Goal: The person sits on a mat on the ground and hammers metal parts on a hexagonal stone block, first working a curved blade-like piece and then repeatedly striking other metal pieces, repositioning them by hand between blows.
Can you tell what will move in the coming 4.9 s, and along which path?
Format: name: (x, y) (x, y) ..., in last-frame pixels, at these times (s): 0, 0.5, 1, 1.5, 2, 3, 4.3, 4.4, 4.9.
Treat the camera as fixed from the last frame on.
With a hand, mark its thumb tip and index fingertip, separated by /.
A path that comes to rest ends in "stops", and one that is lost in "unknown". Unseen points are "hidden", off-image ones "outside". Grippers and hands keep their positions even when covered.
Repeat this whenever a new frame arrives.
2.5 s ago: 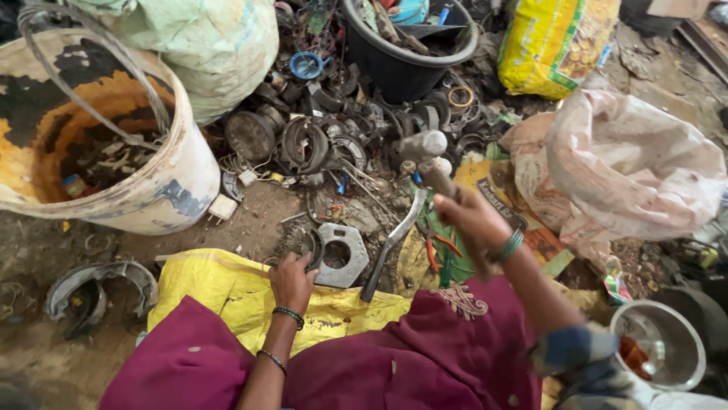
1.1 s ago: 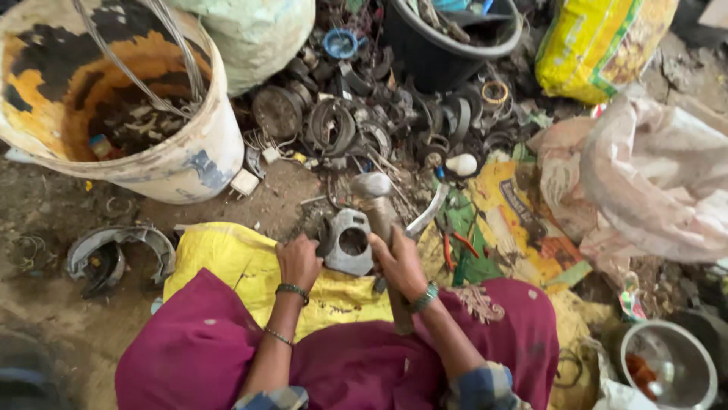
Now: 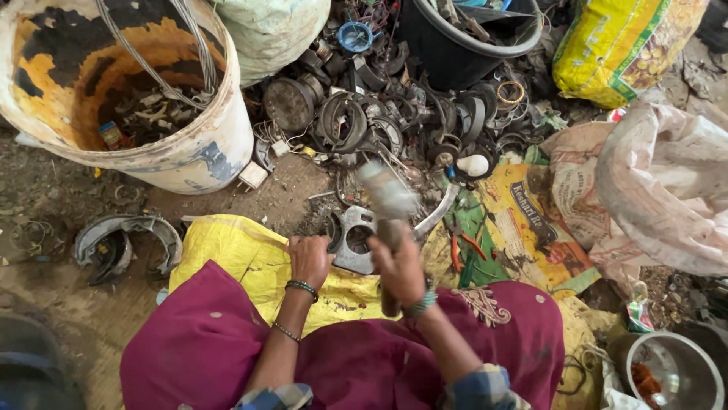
hammer with wooden handle: (390, 216) (432, 210) (385, 232) (369, 247) (407, 224) (363, 252) (415, 229) (385, 235) (410, 232)
left hand: (334, 256)/(328, 251) (335, 256)/(326, 254) (336, 253)/(326, 246) (330, 251)/(328, 244) (336, 255)/(328, 246) (326, 255)/(322, 242) (323, 249)/(324, 246) (323, 249)/(323, 247) (328, 251)/(326, 237)
right hand: (374, 238)/(380, 235) (411, 237)/(412, 231) (377, 250)/(381, 247) (360, 258)/(370, 262) (388, 249)/(384, 255) (358, 268)/(369, 275) (397, 260)/(392, 256) (372, 256)/(375, 252) (395, 257)/(400, 245)

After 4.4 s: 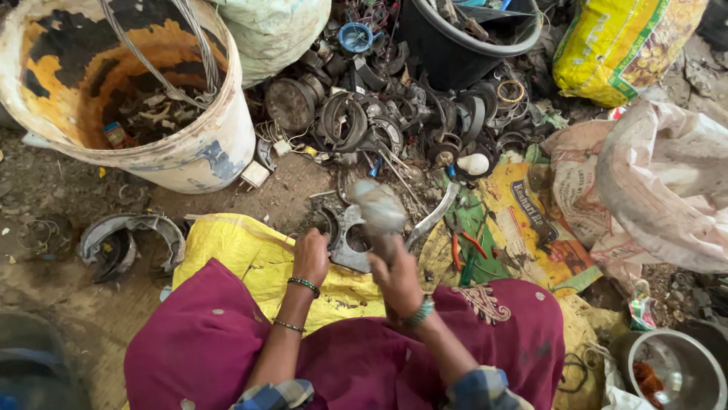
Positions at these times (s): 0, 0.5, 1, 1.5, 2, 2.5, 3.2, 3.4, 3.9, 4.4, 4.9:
hammer with wooden handle: (386, 233) (410, 230) (358, 251) (369, 248) (371, 247) (424, 226) (431, 228) (376, 247) (430, 236) (374, 251) (396, 248)
left hand: (324, 248)/(325, 246) (330, 250)/(328, 236) (326, 244)/(326, 236) (327, 237)/(325, 239) (326, 240)/(326, 241) (326, 239)/(327, 237) (331, 239)/(330, 239) (332, 237)/(329, 244) (332, 240)/(330, 243) (327, 235)/(324, 245) (324, 218)/(317, 217)
right hand: (374, 255)/(376, 250) (396, 255)/(400, 243) (355, 270)/(368, 272) (363, 265)/(369, 266) (364, 263)/(372, 258) (405, 259)/(406, 247) (410, 258)/(405, 257) (370, 265)/(377, 258) (407, 267)/(410, 262) (372, 268)/(380, 271) (387, 261)/(392, 266)

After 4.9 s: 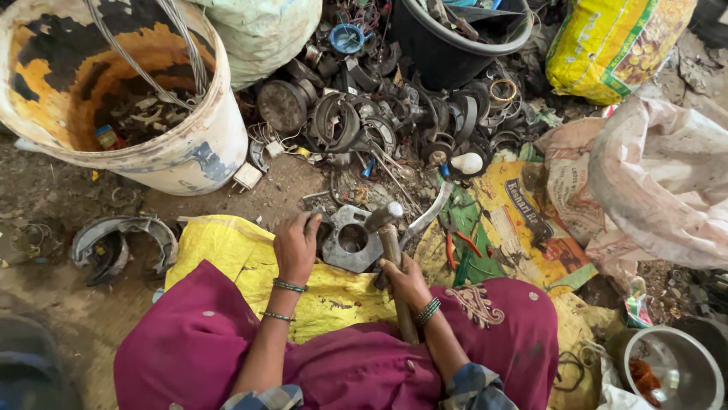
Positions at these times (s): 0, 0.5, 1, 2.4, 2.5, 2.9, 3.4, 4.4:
hammer with wooden handle: (391, 248) (390, 248) (392, 248) (393, 234) (419, 220) (367, 244) (392, 215) (369, 252)
dark curved brake shoe: (320, 232) (332, 237) (335, 237) (326, 230) (325, 232) (325, 229) (325, 229) (321, 224)
left hand: (319, 218)/(312, 218) (332, 235)/(326, 222) (330, 263)/(323, 248) (322, 257)/(318, 247) (322, 257)/(318, 246) (314, 248)/(311, 248) (321, 256)/(316, 251) (319, 240)/(317, 245)
right hand: (383, 262)/(388, 266) (382, 261)/(388, 266) (382, 259)/(388, 265) (383, 260)/(389, 255) (397, 253)/(403, 246) (360, 264)/(370, 258) (376, 247)/(382, 241) (366, 277)/(375, 271)

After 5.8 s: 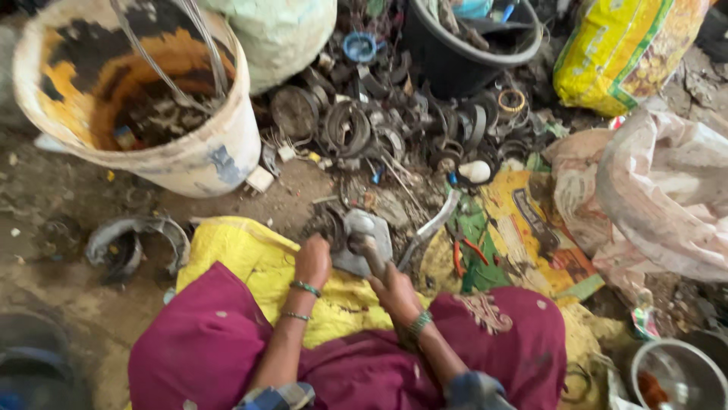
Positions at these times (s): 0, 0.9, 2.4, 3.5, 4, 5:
hammer with wooden handle: (373, 262) (392, 249) (399, 245) (408, 238) (428, 236) (396, 241)
left hand: (327, 246)/(326, 250) (330, 245)/(328, 248) (330, 248)/(330, 250) (331, 253)/(330, 235) (330, 252)/(322, 224) (330, 255)/(316, 215)
right hand: (367, 275)/(377, 270) (386, 269)/(392, 264) (392, 266)/(398, 266) (394, 270)/(400, 266) (415, 268)/(418, 262) (386, 271)/(393, 261)

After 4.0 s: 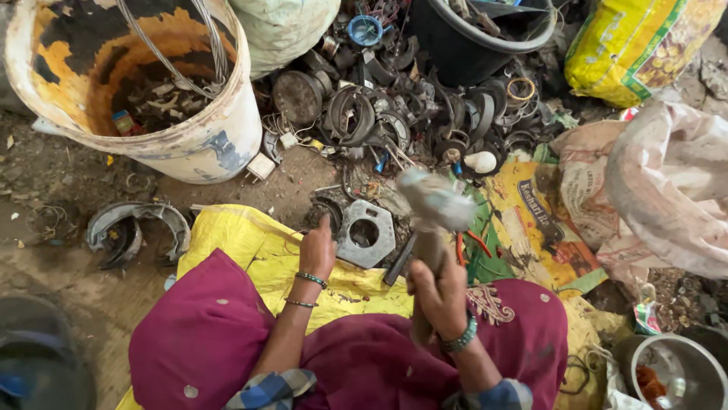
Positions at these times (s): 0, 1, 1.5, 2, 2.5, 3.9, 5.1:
hammer with wooden handle: (431, 228) (398, 232) (427, 233) (376, 246) (447, 213) (481, 260) (481, 260)
dark curved brake shoe: (328, 214) (331, 216) (329, 217) (304, 222) (327, 223) (380, 226) (329, 226)
curved blade with black handle: (402, 260) (402, 260) (402, 260) (402, 260) (402, 260) (402, 260) (425, 225)
left hand: (332, 240)/(323, 212) (331, 244)/(318, 203) (323, 240)/(316, 202) (318, 238)/(312, 204) (333, 245)/(325, 214) (371, 262)/(376, 252) (321, 211)/(312, 235)
right hand: (417, 259)/(420, 253) (387, 262)/(394, 252) (414, 264)/(417, 259) (375, 269)/(386, 271) (439, 231)/(435, 229) (375, 245)/(384, 232) (394, 247)/(412, 244)

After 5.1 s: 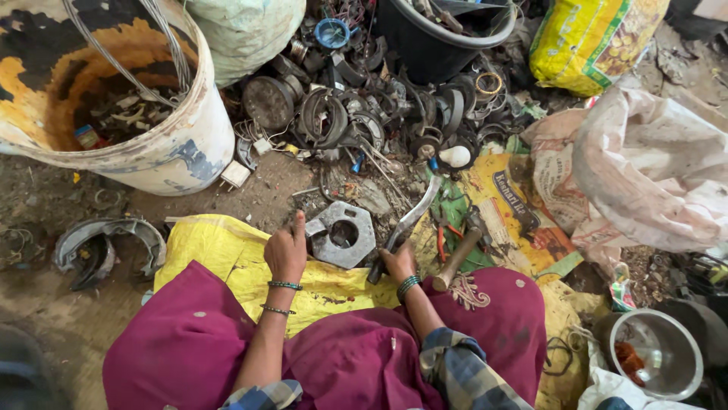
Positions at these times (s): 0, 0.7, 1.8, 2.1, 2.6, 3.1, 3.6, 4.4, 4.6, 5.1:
dark curved brake shoe: (312, 229) (312, 230) (312, 226) (316, 231) (283, 216) (158, 240) (153, 244) stops
curved blade with black handle: (407, 221) (409, 227) (347, 236) (422, 225) (386, 225) (411, 235) (402, 237) stops
grey curved brake shoe: hidden hidden hidden hidden hidden hidden hidden (368, 125) (367, 127) (415, 121)
left hand: (303, 215)/(296, 239) (300, 212)/(295, 240) (294, 216)/(289, 242) (304, 218)/(298, 243) (253, 209)/(276, 235) (199, 222)/(189, 226) (263, 212)/(257, 206) (297, 216)/(287, 212) (300, 219)/(289, 214) (307, 221)/(294, 215)
right hand: (379, 246)/(397, 241) (387, 248)/(389, 247) (357, 281)/(363, 269) (375, 267)/(385, 259) (374, 264)/(376, 259) (385, 258)/(402, 238) (355, 241)/(355, 221) (351, 148)/(358, 123) (362, 136)/(357, 122) (448, 127)/(450, 122)

